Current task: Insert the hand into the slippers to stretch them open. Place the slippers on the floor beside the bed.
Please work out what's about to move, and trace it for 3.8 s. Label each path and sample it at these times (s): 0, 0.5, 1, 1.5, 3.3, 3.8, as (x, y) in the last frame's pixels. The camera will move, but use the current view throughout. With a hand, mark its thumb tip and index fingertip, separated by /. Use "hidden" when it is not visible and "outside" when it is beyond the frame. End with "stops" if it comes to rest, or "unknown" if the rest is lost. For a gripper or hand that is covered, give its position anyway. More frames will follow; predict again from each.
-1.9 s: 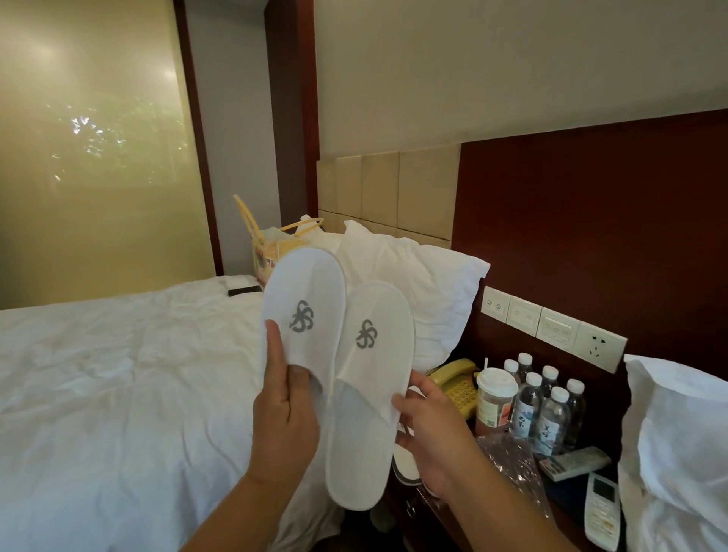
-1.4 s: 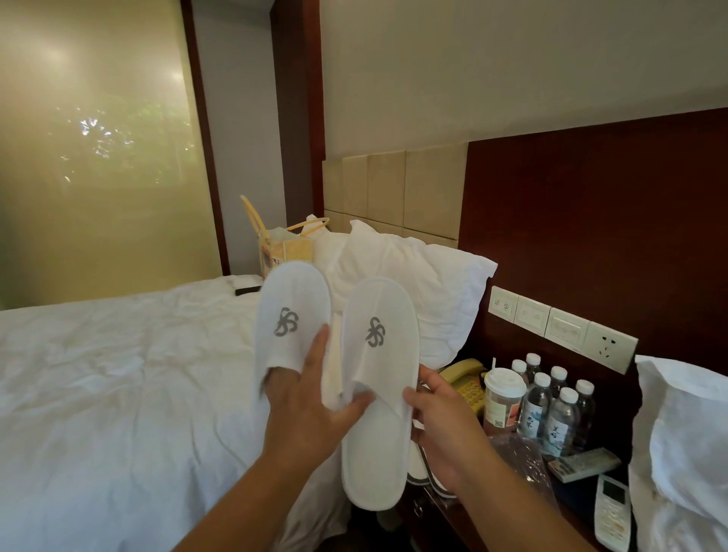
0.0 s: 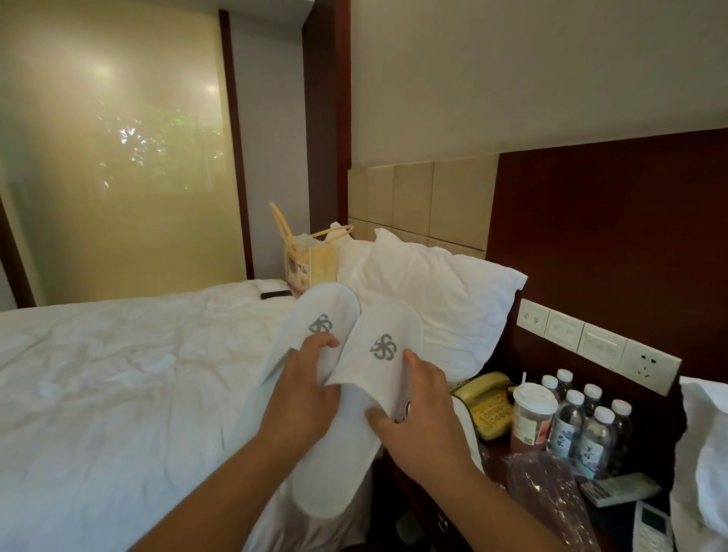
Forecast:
all-white slipper with grey logo: (289, 362) (277, 352) (183, 405) (130, 475) outside outside
all-white slipper with grey logo: (358, 404) (253, 417) (138, 480) outside outside outside
left hand: (336, 379)/(340, 341) (253, 355)/(282, 294) (145, 409)/(185, 354) (50, 469)/(106, 437) outside outside
right hand: (368, 408)/(406, 346) (310, 370)/(307, 328) (149, 407)/(138, 365) (79, 498)/(84, 459) outside outside

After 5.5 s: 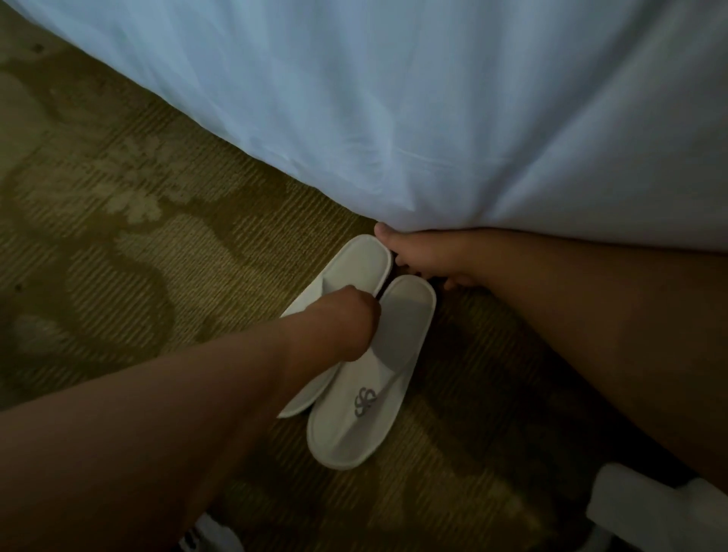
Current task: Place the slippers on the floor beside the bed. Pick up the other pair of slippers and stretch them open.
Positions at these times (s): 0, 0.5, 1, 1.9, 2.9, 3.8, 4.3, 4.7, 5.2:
all-white slipper with grey logo: hidden (380, 371) (384, 367) (386, 365) (391, 363) (450, 499) (450, 499) (450, 499) hidden
all-white slipper with grey logo: hidden (331, 315) (332, 314) (330, 317) (339, 315) (370, 501) (370, 501) (370, 501) hidden
right hand: (378, 216)/(392, 227) (382, 214)/(395, 237) (371, 217)/(397, 234) (342, 209)/(361, 202) (364, 224)/(394, 211) unknown

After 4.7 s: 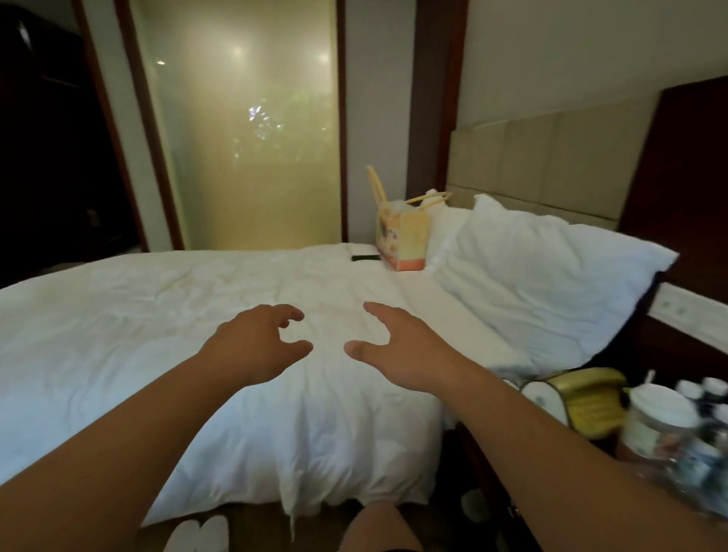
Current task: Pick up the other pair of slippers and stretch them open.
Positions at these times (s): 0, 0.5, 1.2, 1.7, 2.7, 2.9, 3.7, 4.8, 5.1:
white slipper with dark trim: (528, 424) (528, 424) (528, 424) (553, 429) (441, 320) (436, 313) (397, 321) (398, 339) (392, 353)
white slipper with dark trim: (546, 404) (546, 404) (546, 404) (546, 404) (546, 404) (546, 404) (546, 404) (546, 404) (515, 452)
left hand: (314, 342)/(304, 312) (433, 345)/(424, 321) (471, 380)/(468, 359) (465, 388)/(465, 369) (453, 345)/(452, 315) (456, 344)/(452, 331) (419, 314)/(419, 305) (402, 341)/(400, 339) (394, 352)/(394, 348)
right hand: (345, 340)/(365, 298) (472, 348)/(484, 310) (537, 427)/(554, 412) (565, 406)/(564, 417) (461, 327)/(455, 324) (447, 321)/(461, 312) (421, 315)/(428, 319) (501, 422)/(506, 419) (496, 416)/(512, 433)

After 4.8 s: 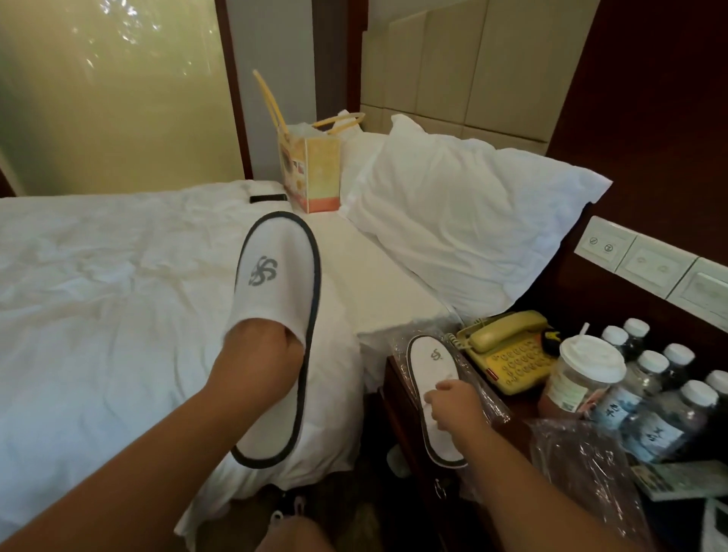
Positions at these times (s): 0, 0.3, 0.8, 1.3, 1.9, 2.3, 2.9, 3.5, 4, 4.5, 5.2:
white slipper with dark trim: (273, 336) (271, 353) (261, 349) (194, 317) outside hidden outside hidden hidden hidden outside
white slipper with dark trim: (438, 398) (429, 383) (415, 355) hidden hidden hidden hidden hidden hidden hidden outside
left hand: (285, 331)/(285, 326) (280, 343)/(280, 335) (272, 337)/(275, 332) (206, 300)/(211, 312) outside outside outside unknown
right hand: (426, 398)/(432, 390) (420, 386)/(438, 400) (424, 364)/(428, 373) (331, 284)/(359, 300) (54, 123)/(60, 111) unknown

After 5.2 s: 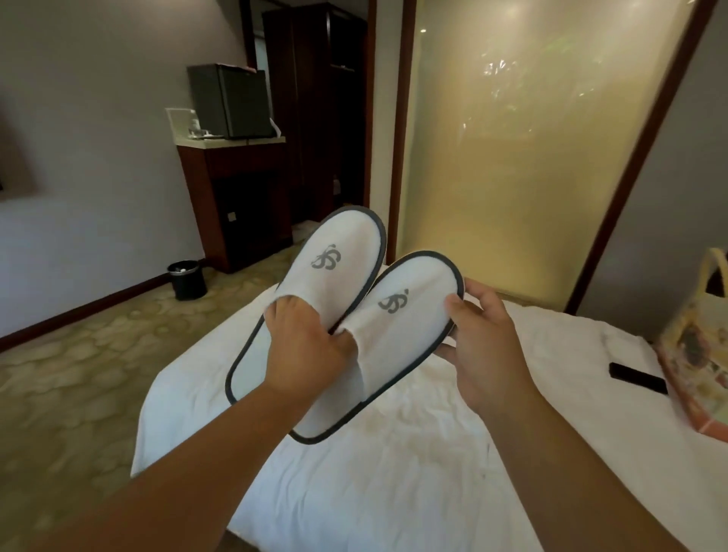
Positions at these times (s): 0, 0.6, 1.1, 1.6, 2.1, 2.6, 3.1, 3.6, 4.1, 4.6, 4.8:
white slipper with dark trim: (305, 307) (87, 152) outside outside outside (25, 102) (107, 105) (158, 98) (217, 104) (271, 107) (290, 107)
white slipper with dark trim: (373, 347) (210, 228) outside outside (24, 142) (44, 135) (116, 132) (160, 113) (223, 118) (278, 119) (297, 118)
left hand: (345, 324)/(309, 297) (180, 207)/(98, 139) outside outside (24, 117)/(7, 80) (46, 115)/(46, 98) (117, 113)/(120, 102) (171, 107)/(167, 103) (227, 105)/(225, 103) (280, 105)/(279, 104) (297, 107)/(296, 106)
right hand: (452, 298)/(454, 281) (326, 161)/(307, 138) (16, 4)/(63, 80) (24, 60)/(48, 96) (49, 70)/(71, 97) (76, 82)/(89, 104) (146, 92)/(154, 110) (152, 92)/(166, 87) (232, 111)/(234, 93) (285, 112)/(290, 98) (302, 118)/(304, 99)

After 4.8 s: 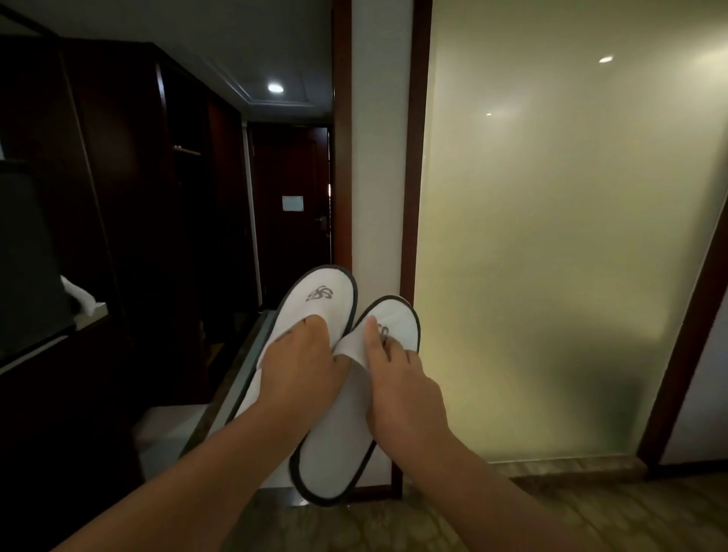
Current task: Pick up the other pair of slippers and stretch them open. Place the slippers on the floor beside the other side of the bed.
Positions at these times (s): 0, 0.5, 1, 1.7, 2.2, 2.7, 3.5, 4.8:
white slipper with dark trim: (293, 346) (349, 291) (437, 275) (562, 289) (646, 302) (723, 355) (708, 474) outside
white slipper with dark trim: (355, 398) (390, 315) (466, 300) (591, 299) (681, 311) outside outside outside
left hand: (340, 346)/(320, 335) (383, 295)/(372, 298) (466, 285)/(448, 284) (589, 284)/(575, 282) (675, 301)/(663, 308) outside outside outside
right hand: (369, 382)/(373, 313) (409, 299)/(411, 285) (499, 299)/(492, 284) (574, 303)/(575, 291) (638, 315)/(668, 306) outside (719, 469)/(725, 466) outside

